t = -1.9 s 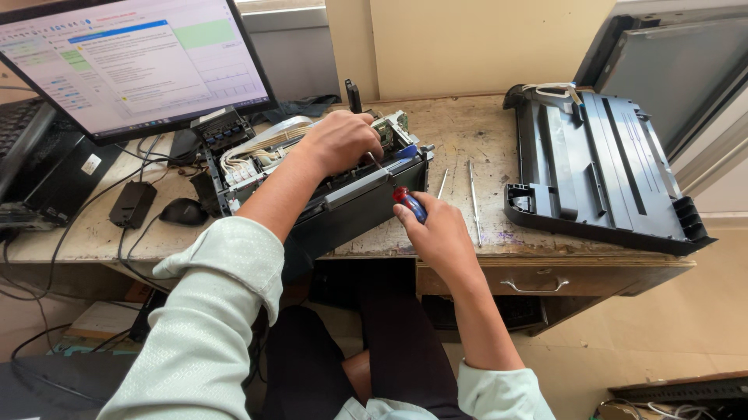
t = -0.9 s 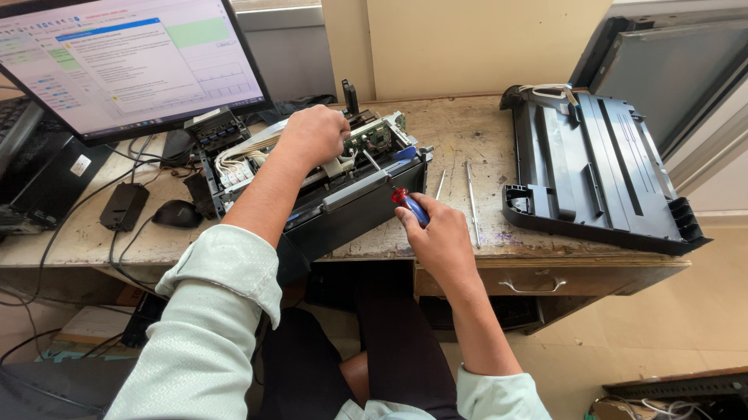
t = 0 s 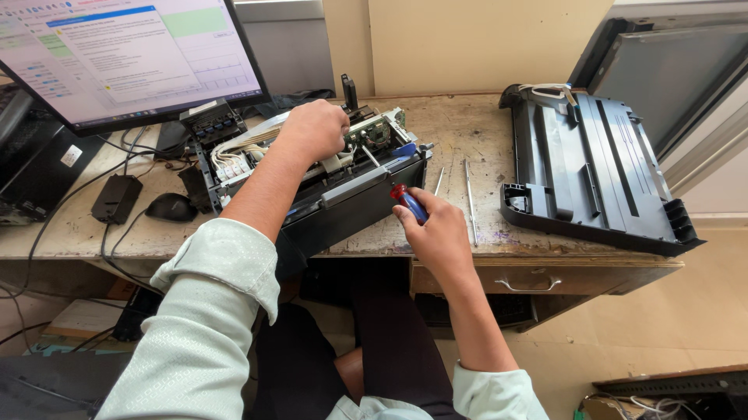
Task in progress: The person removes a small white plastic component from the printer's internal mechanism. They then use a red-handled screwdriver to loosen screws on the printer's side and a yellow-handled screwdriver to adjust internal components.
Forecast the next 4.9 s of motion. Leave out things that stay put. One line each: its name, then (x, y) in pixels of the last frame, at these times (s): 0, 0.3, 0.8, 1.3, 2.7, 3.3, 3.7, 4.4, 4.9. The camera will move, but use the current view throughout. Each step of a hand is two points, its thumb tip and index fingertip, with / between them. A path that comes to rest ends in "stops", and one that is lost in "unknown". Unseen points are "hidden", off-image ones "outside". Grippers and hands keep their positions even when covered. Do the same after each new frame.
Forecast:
red and blue handled screwdriver: (399, 192) (397, 191) (397, 192) (397, 190) (398, 193) (445, 236) (463, 265) (443, 298) (428, 294)
left hand: (335, 138)/(343, 135) (333, 138)/(342, 136) (338, 139)/(340, 137) (340, 137)/(344, 136) (341, 140)/(345, 136) (358, 146)/(366, 137) (383, 255)/(398, 254) (392, 279)/(382, 278) (390, 286)/(376, 290)
right hand: (398, 209)/(409, 194) (397, 213)/(408, 188) (396, 213)/(416, 185) (398, 209)/(404, 209) (405, 212)/(402, 208) (459, 264)/(465, 245) (510, 297)/(489, 256) (501, 288)/(460, 299) (457, 325)/(449, 280)

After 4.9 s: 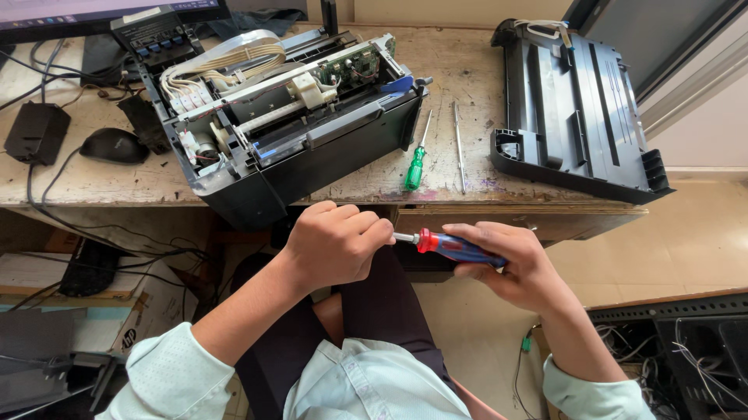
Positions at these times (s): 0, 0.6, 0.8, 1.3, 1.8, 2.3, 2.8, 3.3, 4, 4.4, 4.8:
red and blue handled screwdriver: (430, 241) (424, 247) (442, 215) (433, 182) (393, 135) (392, 133) (430, 162) (411, 172) (415, 177) (421, 182) (418, 176)
left hand: (390, 234)/(375, 238) (391, 242)/(371, 241) (373, 175)/(365, 136) (337, 136)/(314, 135) (343, 133)/(314, 135) (346, 137)/(318, 137) (398, 152)/(427, 153) (388, 140)/(404, 152) (389, 134)/(397, 144) (387, 128)/(393, 133) (384, 129)/(399, 130)
right hand: (458, 273)/(451, 227) (455, 278)/(440, 240) (469, 241)/(462, 215) (444, 209)/(453, 184) (398, 159)/(411, 142) (395, 153)/(409, 141) (446, 188)/(449, 171) (418, 200)/(435, 176) (420, 207)/(435, 184) (424, 213)/(440, 189) (423, 206)/(438, 185)

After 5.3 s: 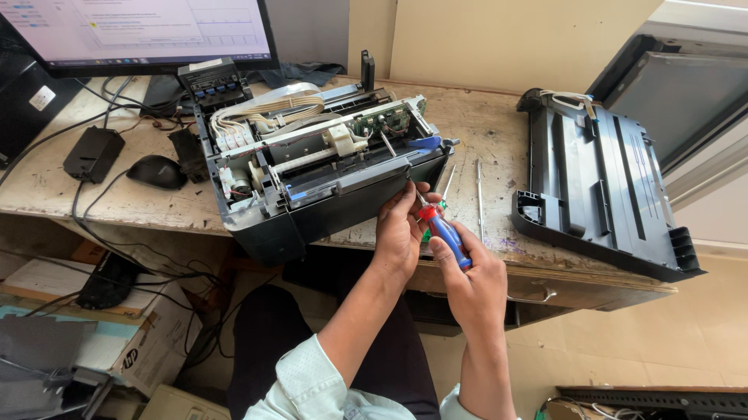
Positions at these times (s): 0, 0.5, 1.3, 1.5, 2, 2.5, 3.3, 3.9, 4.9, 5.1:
red and blue handled screwdriver: (427, 212) (422, 204) (422, 203) (422, 203) (417, 198) (422, 200) (416, 197) (418, 197) (418, 194) (411, 188)
left hand: (409, 184)/(424, 188) (407, 180)/(419, 184) (407, 179)/(418, 184) (406, 179)/(417, 184) (404, 178)/(417, 183) (410, 184)/(422, 190) (405, 181)/(412, 185) (406, 186)/(420, 188) (403, 180)/(371, 182) (399, 179)/(369, 181)
right hand: (433, 239)/(451, 222) (425, 230)/(445, 210) (430, 225)/(439, 212) (424, 226)/(442, 205) (419, 224)/(437, 203) (429, 222)/(434, 210) (414, 229)/(431, 201) (421, 231)/(433, 196) (412, 217)/(431, 200) (405, 213)/(427, 192)

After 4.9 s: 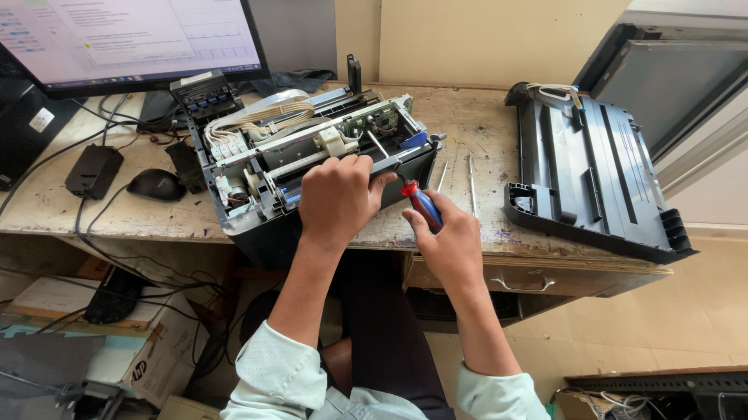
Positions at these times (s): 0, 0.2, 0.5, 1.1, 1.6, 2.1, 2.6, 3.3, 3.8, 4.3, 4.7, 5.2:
red and blue handled screwdriver: (410, 189) (404, 184) (403, 183) (403, 179) (424, 205) (581, 245) (553, 257) (544, 269) (544, 269) (544, 269) hidden hidden
long yellow screwdriver: hidden hidden hidden hidden hidden hidden hidden (494, 334) (474, 339) (632, 290) (563, 267) (546, 240)
wooden drawer with metal handle: (521, 278) (521, 278) (521, 278) (521, 278) (521, 278) (512, 255) (522, 290) (543, 352) (555, 359) (541, 338) (515, 285) (519, 273)
left hand: (394, 175)/(363, 179) (390, 174)/(362, 178) (388, 173)/(361, 176) (387, 173)/(361, 175) (385, 172)/(355, 173) (442, 263)/(424, 239) (422, 288)/(417, 277) (414, 371)/(416, 360) (421, 367)/(422, 351) (418, 335)/(419, 325) (413, 273)/(402, 269) (414, 212)/(429, 209)
right hand: (406, 210)/(423, 193) (399, 207)/(419, 186) (397, 205)/(417, 184) (398, 202)/(420, 178) (424, 225)/(434, 201) (571, 259)/(585, 236) (566, 270)/(563, 245) (570, 322)/(570, 316) (480, 338)/(493, 326) (670, 313)/(665, 303) (616, 300)/(643, 294) (584, 265)/(617, 263)

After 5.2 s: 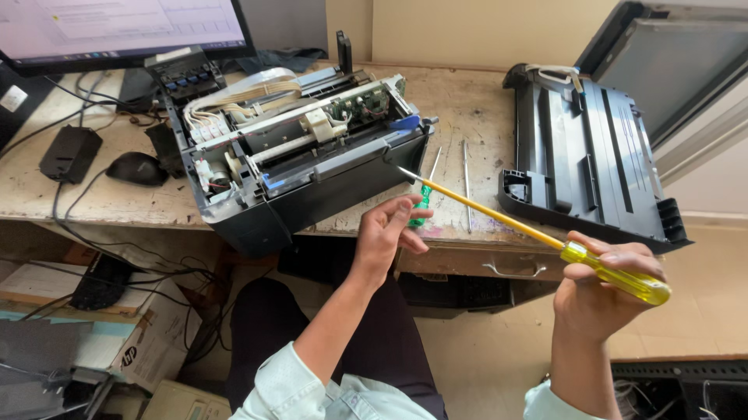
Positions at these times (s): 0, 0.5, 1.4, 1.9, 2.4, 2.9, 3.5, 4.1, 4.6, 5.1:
long yellow screwdriver: (538, 236) (484, 258) (432, 230) (431, 225) (426, 225) (423, 223) (420, 214) (425, 212) (419, 209) (420, 200)
left hand: (405, 203)/(421, 200) (416, 187)/(429, 197) (371, 193)/(364, 180) (357, 171)/(331, 160) (365, 171)/(331, 162) (362, 171)/(330, 162) (361, 170)/(332, 162) (361, 169)/(330, 163) (360, 170)/(332, 152) (379, 158)/(369, 152)
right hand: (575, 263)/(608, 261) (519, 303)/(533, 293) (458, 281)/(461, 256) (461, 279)/(453, 257) (458, 277)/(449, 256) (444, 275)/(449, 247) (442, 262)/(442, 234) (464, 246)/(439, 233) (448, 263)/(442, 224) (445, 259)/(434, 223)

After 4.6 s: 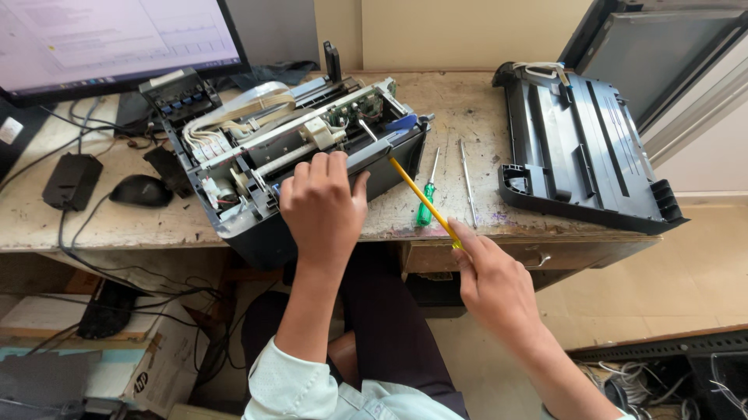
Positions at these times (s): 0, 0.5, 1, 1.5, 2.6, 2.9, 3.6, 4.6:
long yellow screwdriver: (429, 207) (430, 198) (429, 201) (427, 199) (422, 190) (424, 198) stops
left hand: (368, 173)/(340, 158) (384, 160)/(373, 154) (387, 161)/(373, 155) (389, 164)/(372, 158) (381, 162)/(374, 160) (377, 160)/(375, 161) stops
right hand: (463, 257)/(454, 218) (460, 253)/(446, 218) (447, 237)/(441, 210) (458, 223)/(439, 208) (438, 228)/(433, 200) (460, 221)/(439, 212) (446, 234)/(439, 210) (450, 225)/(440, 209)

